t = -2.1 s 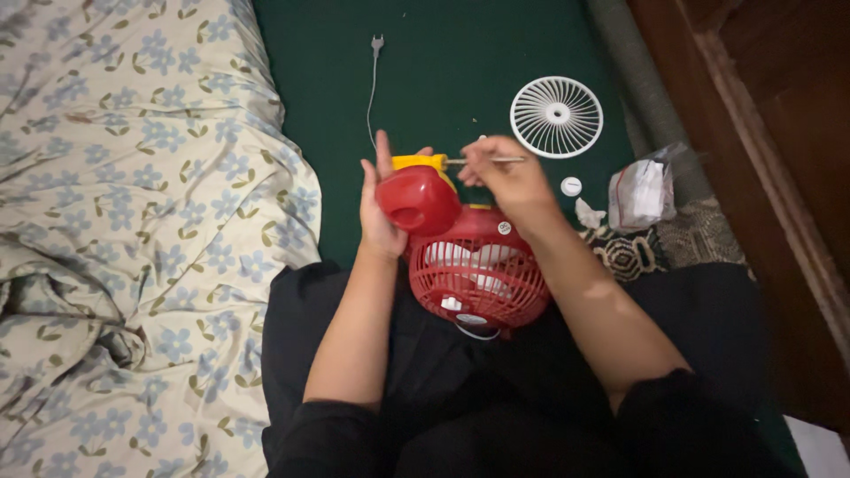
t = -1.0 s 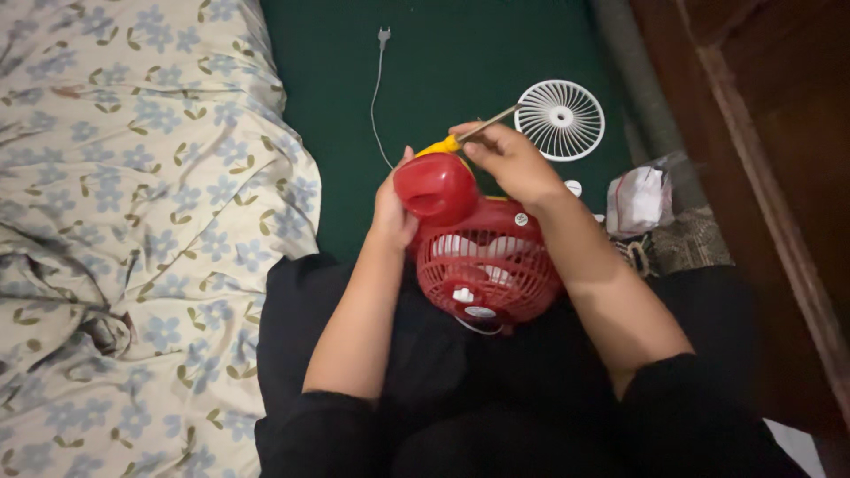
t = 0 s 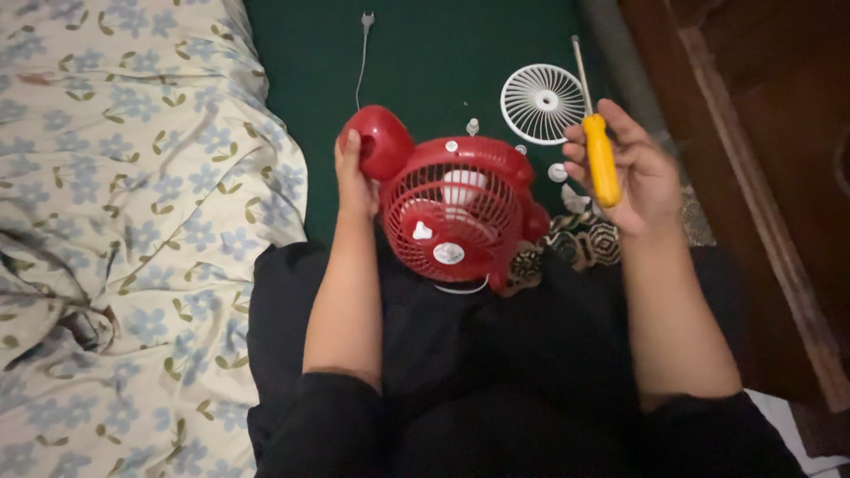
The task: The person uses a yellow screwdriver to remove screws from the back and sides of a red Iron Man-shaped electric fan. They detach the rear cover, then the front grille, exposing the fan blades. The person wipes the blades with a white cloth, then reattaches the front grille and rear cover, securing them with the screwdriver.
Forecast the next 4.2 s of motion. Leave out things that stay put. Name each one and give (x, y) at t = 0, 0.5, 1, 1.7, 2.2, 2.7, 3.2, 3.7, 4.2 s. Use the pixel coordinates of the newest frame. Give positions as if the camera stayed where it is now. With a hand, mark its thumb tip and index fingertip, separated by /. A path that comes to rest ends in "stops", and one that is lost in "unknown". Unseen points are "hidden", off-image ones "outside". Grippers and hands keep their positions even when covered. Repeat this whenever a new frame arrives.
red Iron Man-shaped electric fan: (445, 204) (422, 192) (426, 189) (444, 210) (453, 214) (454, 213) (457, 214) (463, 212) (468, 211)
yellow-handled screwdriver: (594, 126) (591, 137) (576, 138) (478, 175) (460, 181) (454, 181) (460, 181) (464, 176) (480, 180)
left hand: (350, 137)/(353, 126) (313, 146)/(331, 138) (324, 137)/(331, 130) (376, 148)/(371, 131) (386, 146)/(387, 129) (392, 143)/(395, 127) (401, 150)/(399, 128) (412, 153)/(405, 129) (430, 164)/(413, 127)
right hand: (619, 150)/(603, 104) (610, 136)/(588, 126) (581, 132)/(564, 119) (506, 177)/(505, 170) (471, 197)/(474, 177) (459, 207)/(459, 182) (464, 212)/(459, 186) (467, 187)/(463, 166) (480, 199)/(488, 184)

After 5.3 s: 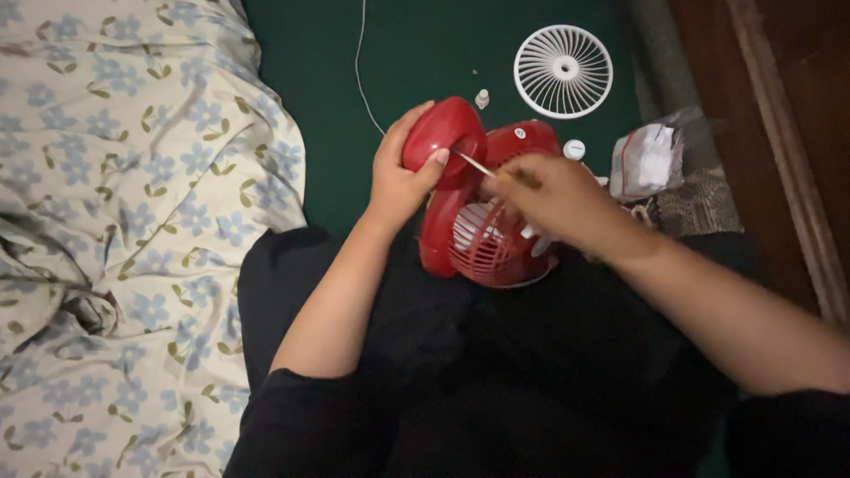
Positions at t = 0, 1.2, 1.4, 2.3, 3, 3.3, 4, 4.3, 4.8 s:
red Iron Man-shaped electric fan: (481, 198) (489, 208) (493, 209) (496, 214) (423, 188) (425, 196) (444, 208) stops
yellow-handled screwdriver: (510, 181) (555, 186) (561, 196) (561, 231) (472, 187) (457, 180) (453, 170) (448, 171) (445, 173)
left hand: (444, 155)/(428, 106) (469, 218)/(467, 124) (482, 221)/(477, 127) (471, 238)/(484, 137) (308, 131)/(356, 96) (321, 133)/(380, 98) (354, 143)/(417, 96) (352, 141)/(415, 96) (357, 129)/(414, 104)
right hand: (497, 187)/(497, 200) (534, 200)/(535, 188) (533, 202)/(539, 194) (525, 199)/(525, 223) (464, 208)/(457, 168) (460, 199)/(455, 168) (454, 182)/(453, 156) (449, 184)/(446, 161) (445, 186)/(440, 167)

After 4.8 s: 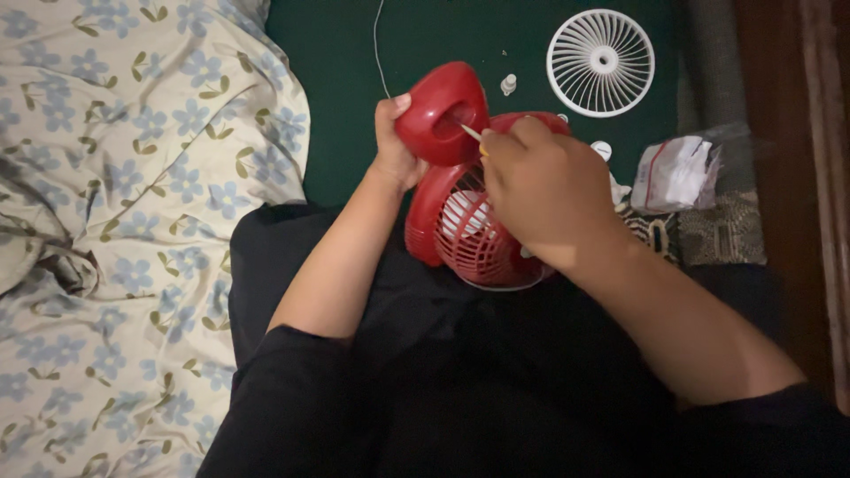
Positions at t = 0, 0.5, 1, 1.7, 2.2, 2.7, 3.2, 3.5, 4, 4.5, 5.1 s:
red Iron Man-shaped electric fan: (478, 185) (481, 183) (482, 185) (486, 185) (488, 185) (484, 188) (492, 193) (498, 201) (504, 199) stops
yellow-handled screwdriver: (490, 149) (494, 148) (506, 141) (531, 160) (527, 159) (522, 146) (569, 194) (583, 211) (563, 180) (565, 190) (569, 188)
left hand: (398, 98)/(455, 79) (407, 101)/(452, 77) (411, 106)/(450, 79) (417, 113)/(466, 72) (414, 107)/(461, 74) (418, 108)/(467, 73) (464, 131)/(499, 88) (489, 150)/(518, 106) (468, 131)/(502, 93) (459, 126)/(493, 88) (460, 130)/(497, 88)
right hand: (488, 162)/(485, 142) (491, 158)/(492, 137) (500, 157)/(500, 142) (526, 167)/(534, 149) (510, 163)/(516, 150) (522, 175)/(502, 129) (506, 164)/(525, 165) (536, 186)/(549, 188) (518, 152)/(525, 182) (537, 189)/(541, 169) (546, 193)/(544, 154)

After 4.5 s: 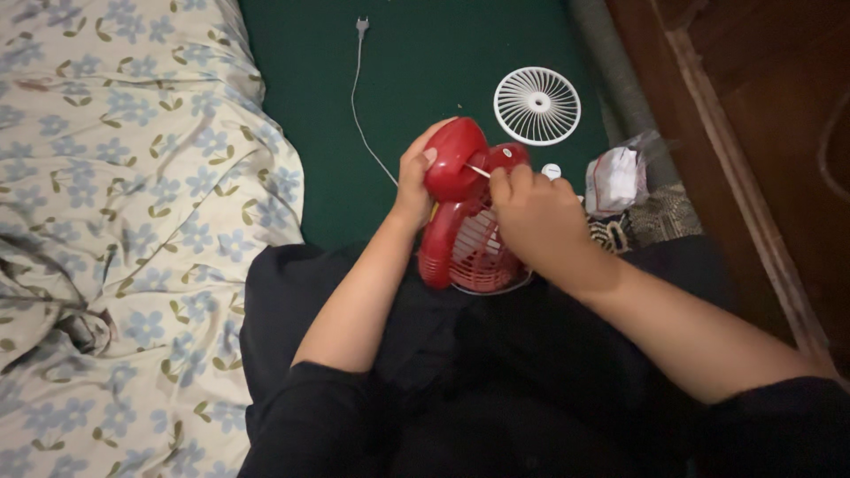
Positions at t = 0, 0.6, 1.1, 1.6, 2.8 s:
right hand: (504, 197)/(505, 180) (512, 198)/(506, 165) (498, 178)/(500, 197) (524, 203)/(517, 175) (511, 197)/(514, 203)

